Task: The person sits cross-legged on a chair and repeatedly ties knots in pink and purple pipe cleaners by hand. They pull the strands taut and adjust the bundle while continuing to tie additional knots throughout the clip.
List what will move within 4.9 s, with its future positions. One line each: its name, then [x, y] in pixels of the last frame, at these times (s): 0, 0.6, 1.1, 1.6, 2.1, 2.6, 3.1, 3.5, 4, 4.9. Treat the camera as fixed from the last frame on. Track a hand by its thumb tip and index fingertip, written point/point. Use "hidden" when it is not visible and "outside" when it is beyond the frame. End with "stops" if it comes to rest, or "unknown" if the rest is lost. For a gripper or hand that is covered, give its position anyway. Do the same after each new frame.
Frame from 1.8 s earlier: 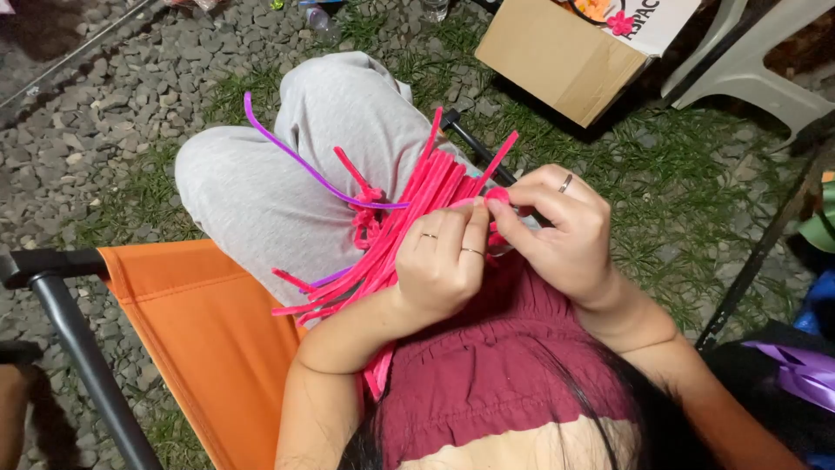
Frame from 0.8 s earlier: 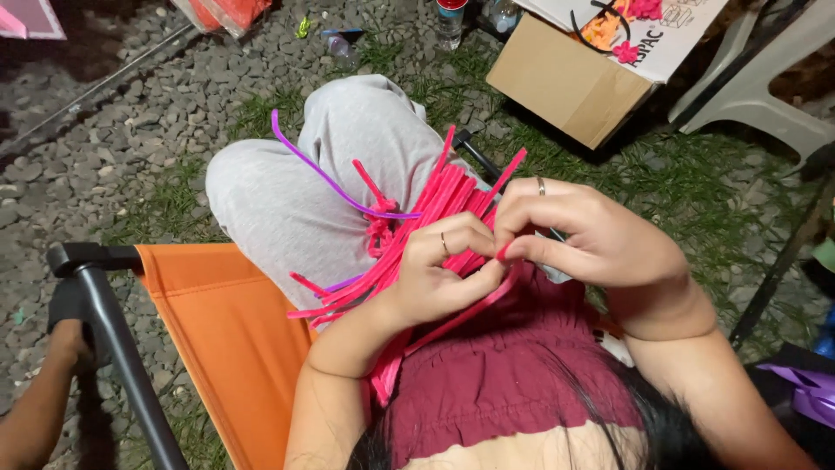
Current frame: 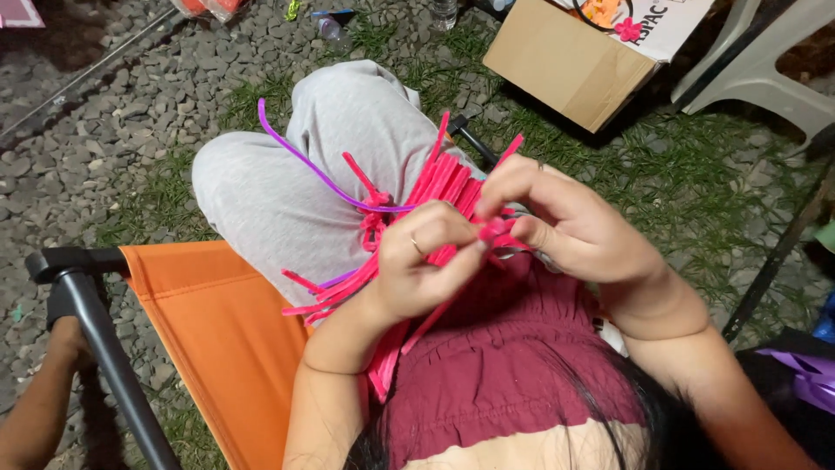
pink pipe cleaner with looped petals: [493, 232] [430, 231] [458, 190] [448, 176] [430, 184] [432, 194] [445, 184] [444, 188] [474, 210] [469, 215]
left hand: [488, 241]/[482, 245] [440, 240]/[431, 229] [441, 199]/[452, 191] [428, 185]/[432, 185] [430, 190]/[425, 185] [430, 204]/[432, 195] [464, 220]/[447, 191] [449, 201]/[444, 208] [467, 219]/[461, 225] [478, 227]/[472, 229]
right hand: [511, 227]/[478, 215] [483, 238]/[468, 235] [482, 164]/[488, 166] [460, 146]/[476, 152] [443, 195]/[448, 177] [439, 199]/[447, 189] [450, 190]/[456, 143] [455, 197]/[461, 174] [502, 221]/[500, 197] [485, 211]/[488, 210]

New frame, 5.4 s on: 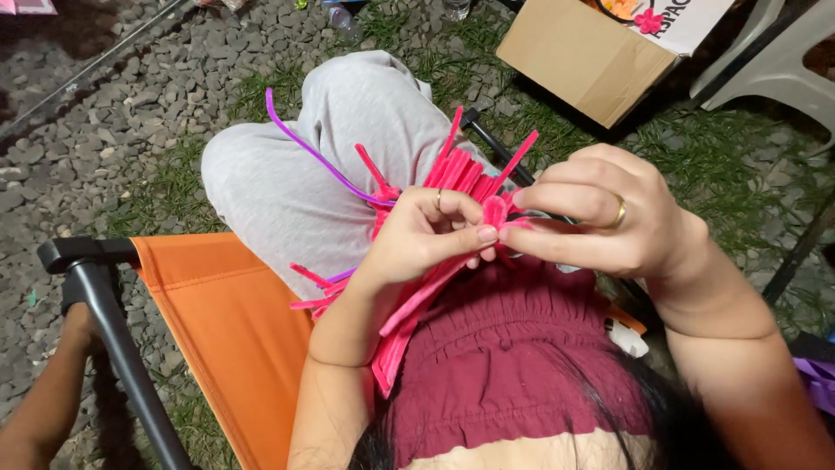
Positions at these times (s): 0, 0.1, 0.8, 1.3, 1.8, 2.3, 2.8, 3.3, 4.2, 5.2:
pink pipe cleaner with looped petals: [498, 218] [497, 213] [494, 205] [508, 202] [492, 201] [463, 164] [487, 168] [493, 156] [474, 162] [494, 200]
left hand: [493, 236]/[488, 240] [495, 232]/[489, 237] [491, 218]/[483, 228] [489, 203]/[500, 203] [496, 217]/[484, 220] [467, 174]/[463, 167] [473, 177]/[475, 173] [475, 171]/[481, 167] [479, 172]/[480, 161] [502, 210]/[498, 207]
right hand: [517, 227]/[510, 229] [527, 223]/[509, 219] [528, 227]/[504, 209] [503, 200]/[519, 206] [499, 203]/[503, 204] [475, 196]/[467, 190] [504, 166]/[495, 164] [513, 136]/[525, 138] [489, 172]/[492, 165] [503, 187]/[511, 185]

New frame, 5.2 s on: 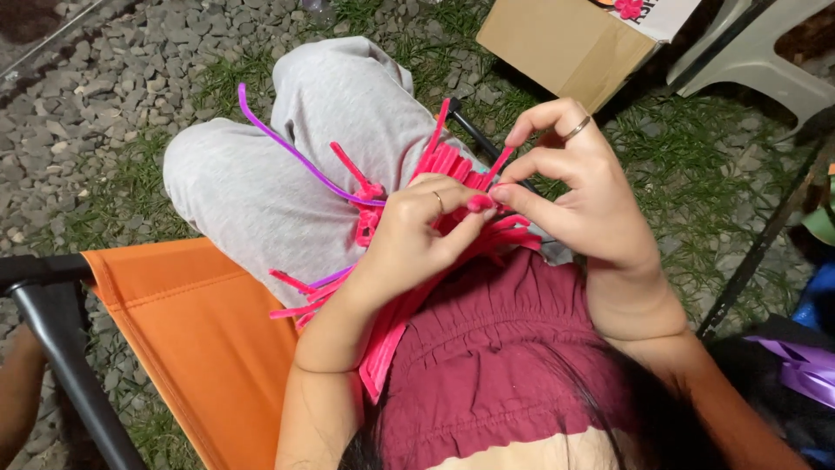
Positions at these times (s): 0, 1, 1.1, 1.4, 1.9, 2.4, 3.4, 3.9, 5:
pink pipe cleaner with looped petals: [483, 201] [517, 232] [504, 236] [500, 256] [509, 225] [419, 141] [458, 158] [454, 159] [464, 175]
left hand: [491, 212]/[487, 208] [504, 235]/[502, 231] [505, 250]/[502, 244] [506, 271]/[506, 271] [498, 230]/[494, 223] [416, 150]/[414, 151] [454, 165]/[442, 152] [470, 171]/[456, 155] [470, 187]/[467, 165]
right hand: [492, 187]/[500, 185] [518, 224]/[523, 215] [517, 230]/[513, 217] [526, 254]/[512, 255] [506, 216]/[519, 208] [459, 201]/[436, 182] [501, 147]/[509, 124] [481, 174]/[484, 163] [485, 169]/[473, 185]

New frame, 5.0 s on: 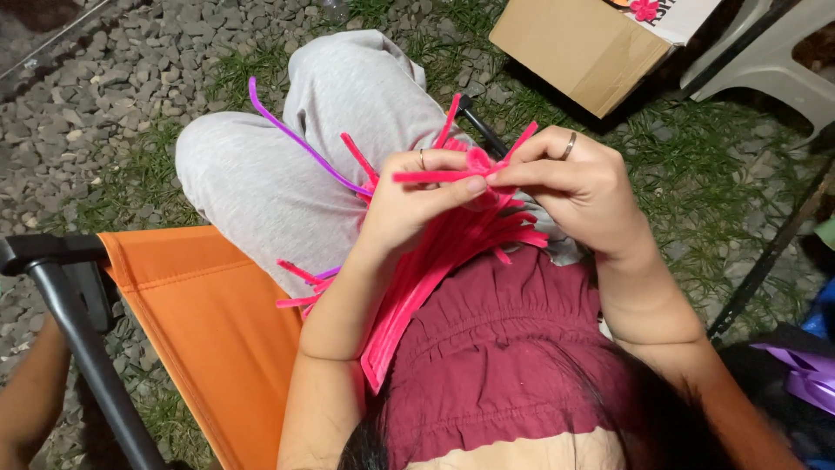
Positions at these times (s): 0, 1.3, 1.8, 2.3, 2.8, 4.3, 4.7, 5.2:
pink pipe cleaner with looped petals: [480, 171] [488, 180] [488, 177] [484, 175] [483, 158] [494, 163] [484, 149] [489, 178]
left hand: [485, 183]/[483, 162] [500, 196]/[482, 161] [481, 171]/[452, 120] [490, 182]/[440, 156] [489, 175]/[478, 159] [489, 171]/[490, 165] [491, 158]/[466, 124] [494, 192]/[473, 146]
right hand: [502, 165]/[490, 181] [501, 185]/[509, 193] [512, 181]/[507, 162] [503, 176]/[503, 171] [496, 168]/[504, 171] [508, 163]/[506, 160] [498, 163]/[503, 148] [495, 168]/[500, 147]

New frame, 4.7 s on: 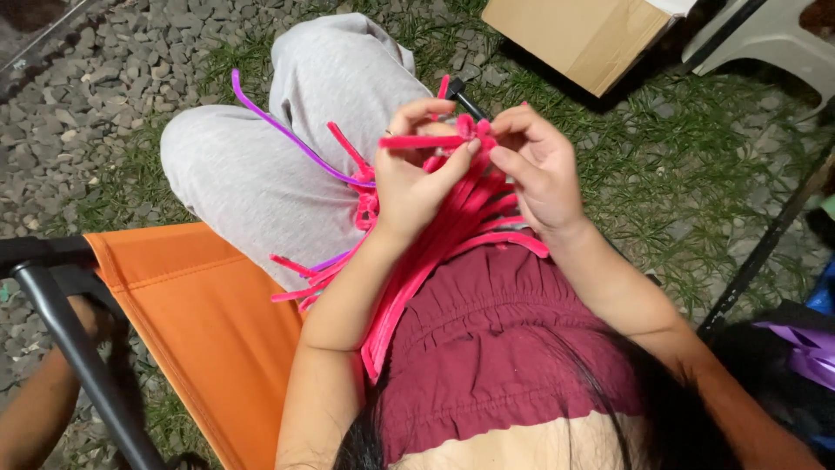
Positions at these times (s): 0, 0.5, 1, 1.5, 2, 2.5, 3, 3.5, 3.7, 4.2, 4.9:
pink pipe cleaner with looped petals: [472, 134] [479, 164] [464, 142] [476, 137] [475, 134] [475, 141] [465, 127] [474, 135] [473, 140] [477, 156] [496, 155]
left hand: [479, 144]/[453, 108] [484, 179]/[462, 131] [461, 154]/[434, 112] [481, 151]/[447, 110] [477, 144]/[475, 140] [475, 154]/[474, 147] [467, 137]/[465, 126] [474, 143]/[475, 135] [475, 150]/[478, 143] [486, 170]/[471, 95] [492, 167]/[496, 158]
right hand: [488, 149]/[493, 133] [485, 154]/[490, 131] [462, 145]/[465, 138] [494, 123]/[488, 122] [479, 138]/[481, 127] [491, 133]/[489, 132] [476, 146]/[472, 136] [472, 148]/[475, 146] [483, 149]/[493, 147] [487, 163]/[485, 130] [492, 156]/[497, 150]

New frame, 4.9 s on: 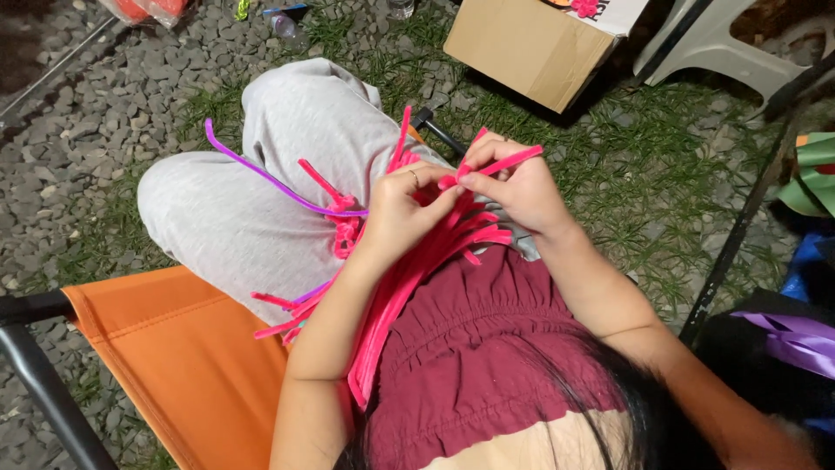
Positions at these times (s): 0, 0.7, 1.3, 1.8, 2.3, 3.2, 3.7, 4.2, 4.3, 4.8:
pink pipe cleaner with looped petals: [462, 178] [459, 175] [466, 182] [469, 188] [456, 178] [458, 202] [460, 213] [468, 203] [467, 198] [449, 171]
left hand: [460, 189]/[461, 180] [454, 189]/[454, 182] [461, 193]/[463, 186] [471, 205]/[468, 197] [466, 188]/[462, 184] [464, 214]/[464, 204] [461, 219]/[465, 199] [470, 215]/[468, 198] [469, 208]/[467, 197] [449, 185]/[447, 168]
right hand: [458, 179]/[463, 173] [475, 173]/[473, 147] [483, 167]/[485, 170] [480, 177]/[477, 170] [541, 136]/[562, 114] [472, 189]/[467, 185] [474, 193]/[461, 193] [472, 175]/[471, 164] [475, 168]/[477, 158] [470, 176]/[460, 165]

